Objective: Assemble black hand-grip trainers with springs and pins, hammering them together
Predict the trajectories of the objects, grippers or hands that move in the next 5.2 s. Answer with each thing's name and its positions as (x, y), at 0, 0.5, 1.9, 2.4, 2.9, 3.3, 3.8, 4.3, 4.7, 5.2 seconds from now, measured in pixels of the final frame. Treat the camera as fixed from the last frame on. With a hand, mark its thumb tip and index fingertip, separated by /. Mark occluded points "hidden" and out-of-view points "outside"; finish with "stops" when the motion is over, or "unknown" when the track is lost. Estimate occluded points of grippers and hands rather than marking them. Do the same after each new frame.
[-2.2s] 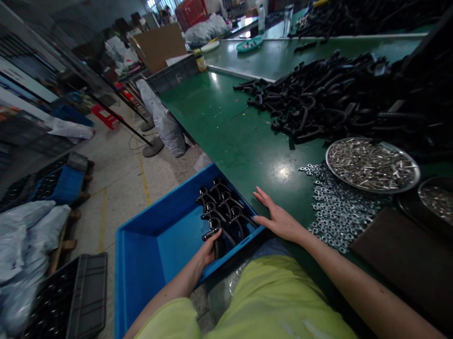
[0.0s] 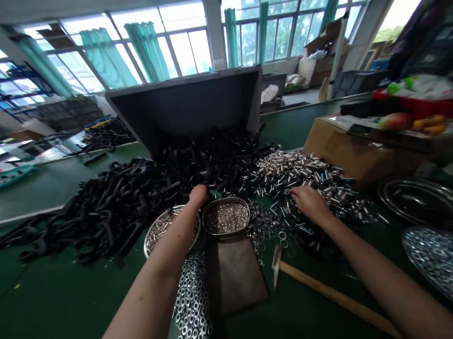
black slotted grip handle: hidden (159, 210) outside outside (228, 336) outside (224, 336) (223, 334) (214, 324) (220, 328)
silver coil spring: hidden hidden (221, 325) (223, 316) (231, 297) (226, 302) (226, 302) (230, 290) (207, 286) (207, 288)
adjusting screw with black knob: hidden hidden hidden hidden hidden hidden hidden hidden (271, 203) (219, 313)
left hand: (212, 193)/(209, 191) (163, 218)/(166, 206) outside/(210, 331) (240, 328)/(234, 315) (249, 337)/(240, 331) (229, 325)/(230, 326) (214, 293)/(237, 307) (227, 302)/(237, 312) (207, 285)/(218, 303) (209, 292)/(215, 303)

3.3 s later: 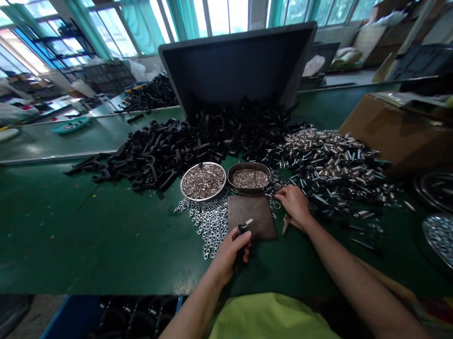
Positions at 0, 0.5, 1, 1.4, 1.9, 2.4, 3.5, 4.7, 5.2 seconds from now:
black slotted grip handle: (240, 244) (244, 240) (243, 239) (236, 235) (242, 236) (237, 232) (233, 222) (240, 225) (241, 226)
silver coil spring: (248, 222) (249, 221) (251, 217) (233, 213) (234, 212) (228, 211) (228, 206) (244, 212) (247, 215)
adjusting screw with black knob: hidden hidden hidden (295, 170) (246, 220) (244, 222) (241, 219) hidden hidden
left hand: (250, 232)/(248, 237) (241, 213)/(255, 229) (250, 221)/(254, 233) (232, 213)/(240, 225) (235, 215)/(240, 221) (234, 217)/(234, 222) (235, 216)/(227, 215) (250, 235)/(241, 219) (249, 236)/(240, 220)
right hand: (278, 193)/(279, 197) (254, 225)/(246, 212) (274, 194)/(268, 193) (296, 176)/(293, 171) (248, 221)/(242, 219) (241, 224)/(244, 224) (242, 215)/(241, 216) (229, 196)/(228, 198) (238, 214)/(241, 217)

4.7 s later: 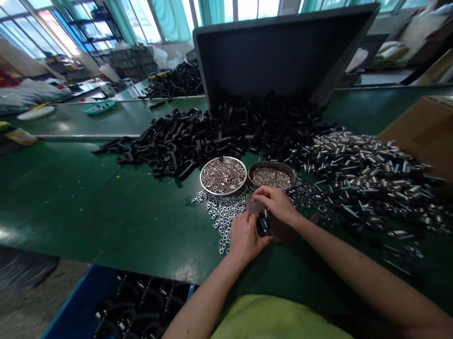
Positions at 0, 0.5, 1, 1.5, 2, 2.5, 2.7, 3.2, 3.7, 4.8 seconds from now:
wooden-handled hammer: (382, 273) (382, 273) hidden hidden hidden hidden hidden hidden (364, 256) (340, 256)
silver coil spring: (266, 214) (269, 217) (272, 220) (275, 220) (276, 221) (256, 205) (260, 206) (267, 205) (272, 217) (272, 216)
left hand: (271, 238)/(263, 220) (269, 239)/(261, 221) (270, 240)/(260, 217) (269, 235)/(266, 214) (269, 233)/(265, 213) (245, 207)/(255, 213) (247, 208)/(258, 215) (271, 228)/(265, 210) (271, 242)/(262, 219) (271, 242)/(261, 221)
right hand: (253, 195)/(251, 197) (260, 214)/(261, 217) (270, 222)/(272, 219) (269, 176)/(271, 173) (277, 174)/(273, 176) (271, 215)/(271, 216) (267, 215)/(267, 217) (271, 214)/(270, 216) (316, 238)/(317, 230) (313, 240)/(302, 223)

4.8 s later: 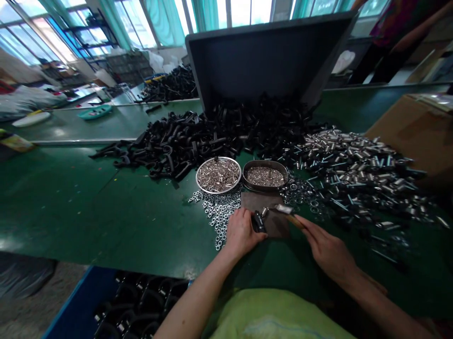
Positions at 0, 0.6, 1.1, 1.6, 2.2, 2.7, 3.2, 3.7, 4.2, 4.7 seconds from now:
black slotted grip handle: (257, 222) (268, 223) (267, 231) (265, 231) (269, 240) (274, 254) (269, 249) (267, 249) (266, 237) (263, 231)
black hooked grip handle: hidden hidden hidden (165, 174) (210, 219) (250, 236) (247, 232) (248, 238) (253, 225) (246, 226)
wooden-handled hammer: (322, 243) (365, 261) (365, 261) (365, 261) (365, 261) (365, 261) (365, 261) (365, 261) (365, 261) hidden
silver coil spring: (265, 212) (268, 210) (270, 209) (268, 209) (267, 212) (273, 217) (266, 221) (265, 225) (266, 215) (258, 210)
left hand: (265, 237)/(254, 217) (269, 230)/(263, 216) (177, 158)/(162, 152) (178, 166)/(172, 167) (220, 214)/(219, 200) (283, 253)/(263, 230) (273, 243)/(250, 210) (271, 252)/(250, 214) (270, 237)/(259, 205) (220, 184)/(221, 184)
right hand: (302, 232)/(292, 217) (272, 221)/(268, 212) (268, 227)/(266, 220) (267, 225)/(266, 218) (272, 221)/(265, 218) (272, 230)/(268, 234) (277, 229)/(272, 229) (255, 228)/(260, 233) (260, 219)/(264, 221) (231, 180)/(229, 183)

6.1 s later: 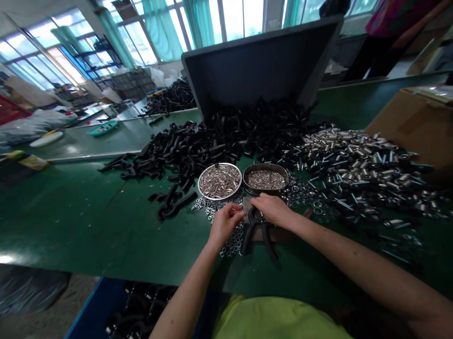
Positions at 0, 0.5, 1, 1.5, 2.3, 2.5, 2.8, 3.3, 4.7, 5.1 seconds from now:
black slotted grip handle: (267, 235) (266, 237) (267, 237) (264, 238) (247, 224) (248, 227) (251, 222) (250, 228) (250, 228) hidden
black hooked grip handle: (249, 231) (255, 216) (256, 216) (250, 223) (261, 232) (265, 229) (267, 229) (267, 235) stops
wooden-handled hammer: hidden (347, 251) (312, 232) (315, 240) (341, 245) (341, 245) (341, 245) (341, 245) hidden hidden
adjusting screw with black knob: hidden (275, 225) (278, 226) (276, 227) (246, 211) (246, 214) (246, 214) hidden hidden hidden
left hand: (246, 213)/(245, 213) (259, 219)/(258, 221) (261, 223)/(259, 224) (251, 229)/(249, 227) (260, 232)/(260, 225) (269, 240)/(265, 228) (267, 241)/(263, 227) (259, 181)/(259, 178) (251, 214)/(247, 214) (261, 223)/(261, 222)
right hand: (259, 208)/(254, 208) (319, 237)/(323, 235) (283, 213)/(273, 206) (292, 229)/(282, 216) (302, 216)/(298, 208) (276, 188)/(272, 184) (262, 181)/(260, 181) (269, 182)/(269, 183) (263, 209)/(262, 209) (266, 209)/(263, 206)

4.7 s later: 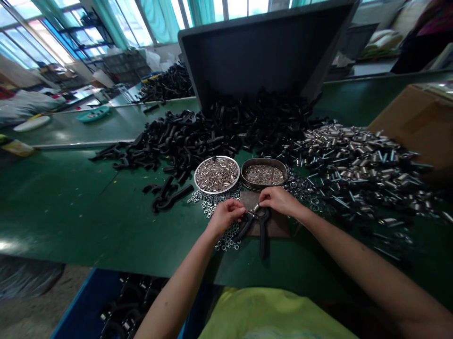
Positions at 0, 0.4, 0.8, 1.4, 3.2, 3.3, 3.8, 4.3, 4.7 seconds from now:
black slotted grip handle: (246, 226) hidden hidden hidden (171, 216) (170, 217) (165, 220) stops
black hooked grip handle: (263, 232) (263, 232) (263, 232) (263, 232) (178, 236) (180, 235) hidden hidden hidden
wooden-handled hammer: hidden hidden (350, 254) (316, 227) (338, 246) (337, 247) (340, 250) stops
silver coil spring: (256, 208) (256, 208) hidden hidden (173, 209) (174, 208) (177, 206) (181, 203) (184, 200)
black slotted grip handle: hidden hidden hidden hidden hidden hidden hidden (243, 145) (236, 158)
left hand: (248, 209)/(244, 209) (258, 219)/(258, 217) (258, 218)/(257, 214) (258, 218)/(254, 211) (168, 216)/(164, 214) (179, 199)/(178, 197) (232, 147)/(235, 146) (244, 145)/(247, 145) (244, 165)/(238, 159)
right hand: (260, 204)/(260, 204) (264, 205)/(260, 201) (326, 243)/(332, 240) (294, 211)/(283, 199) (333, 242)/(322, 234) (327, 239)/(315, 232) (300, 218)/(293, 213) (307, 196)/(298, 196) (347, 166)/(337, 168)

